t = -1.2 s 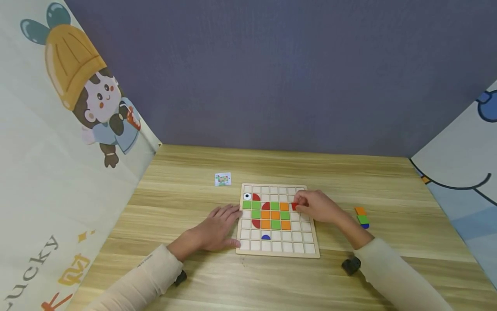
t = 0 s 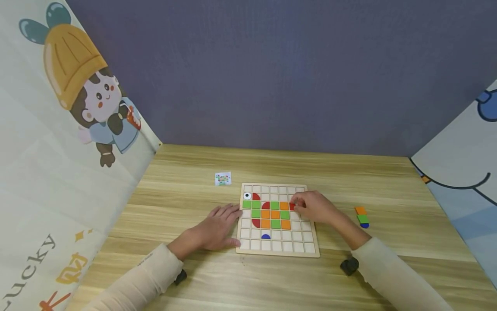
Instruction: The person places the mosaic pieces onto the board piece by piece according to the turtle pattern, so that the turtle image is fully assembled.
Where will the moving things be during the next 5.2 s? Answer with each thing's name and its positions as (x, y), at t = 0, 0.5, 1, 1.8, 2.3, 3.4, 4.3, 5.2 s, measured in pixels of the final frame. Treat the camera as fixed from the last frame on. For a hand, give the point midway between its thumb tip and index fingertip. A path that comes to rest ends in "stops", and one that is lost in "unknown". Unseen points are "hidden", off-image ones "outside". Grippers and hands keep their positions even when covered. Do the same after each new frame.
orange square tile: (360, 211) (360, 211) (360, 211) hidden hidden (359, 200) (338, 198) (308, 204)
right hand: (296, 208) (296, 209) (304, 202) (342, 193) (363, 201) (361, 204) (342, 197) (312, 204)

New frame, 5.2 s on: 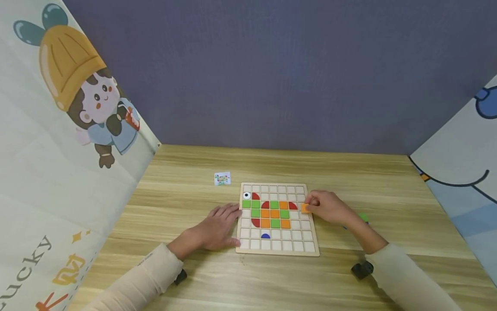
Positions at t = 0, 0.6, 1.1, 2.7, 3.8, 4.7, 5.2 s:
orange square tile: (305, 208) (295, 213) stops
green square tile: (364, 218) (364, 218) (364, 218) hidden (361, 214) (359, 214) (342, 212)
right hand: (309, 208) (300, 213) (300, 213) (352, 210) (367, 218) (363, 213) (346, 209)

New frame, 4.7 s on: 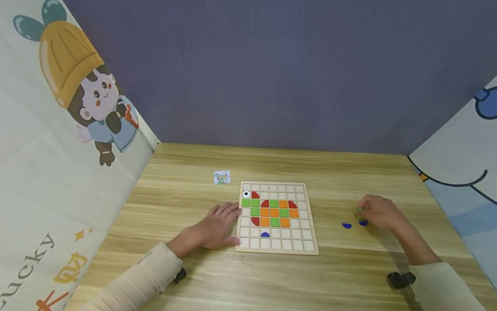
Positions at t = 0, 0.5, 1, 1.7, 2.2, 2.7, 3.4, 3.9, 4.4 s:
green square tile: (358, 213) (342, 211) (329, 211) (312, 212) (303, 218) (298, 221) (295, 223) stops
right hand: (362, 212) (346, 208) (334, 209) (316, 210) (307, 215) (303, 219) (300, 221) (308, 218) (328, 215)

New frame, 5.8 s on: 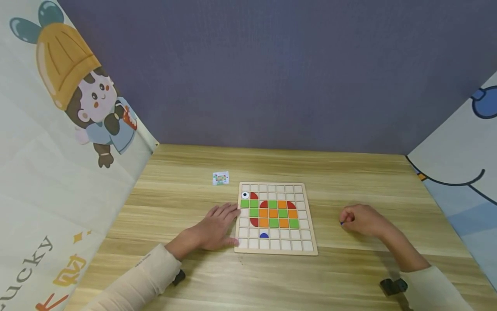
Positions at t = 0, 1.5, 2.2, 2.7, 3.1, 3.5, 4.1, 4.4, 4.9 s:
blue semicircle tile: (342, 224) (340, 223) (335, 223) (328, 219) (321, 219) (314, 222) (304, 226) (300, 229) (296, 236)
right hand: (346, 228) (344, 228) (336, 222) (332, 220) (325, 219) (319, 224) (309, 228) (306, 232) (301, 238)

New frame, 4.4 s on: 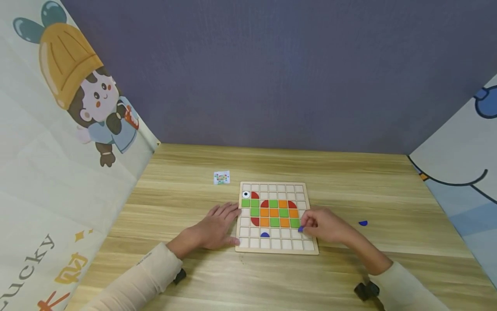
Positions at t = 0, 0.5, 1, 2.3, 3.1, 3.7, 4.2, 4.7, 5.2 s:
blue semicircle tile: (363, 223) (363, 223) (363, 223) (363, 223) (363, 223) (363, 222) (361, 219) (353, 217) (343, 213)
right hand: (307, 232) (302, 238) (300, 237) (339, 218) (366, 223) (368, 227) (365, 225) (358, 220) (346, 215)

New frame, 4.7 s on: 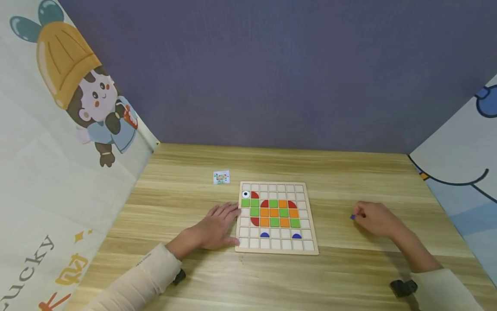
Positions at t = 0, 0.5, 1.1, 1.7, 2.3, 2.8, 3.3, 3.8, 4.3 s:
blue semicircle tile: (353, 217) (344, 213) (326, 211) (312, 212) (304, 212) (302, 212) (302, 213) (303, 214) hidden
right hand: (358, 220) (346, 215) (331, 211) (315, 212) (308, 214) stops

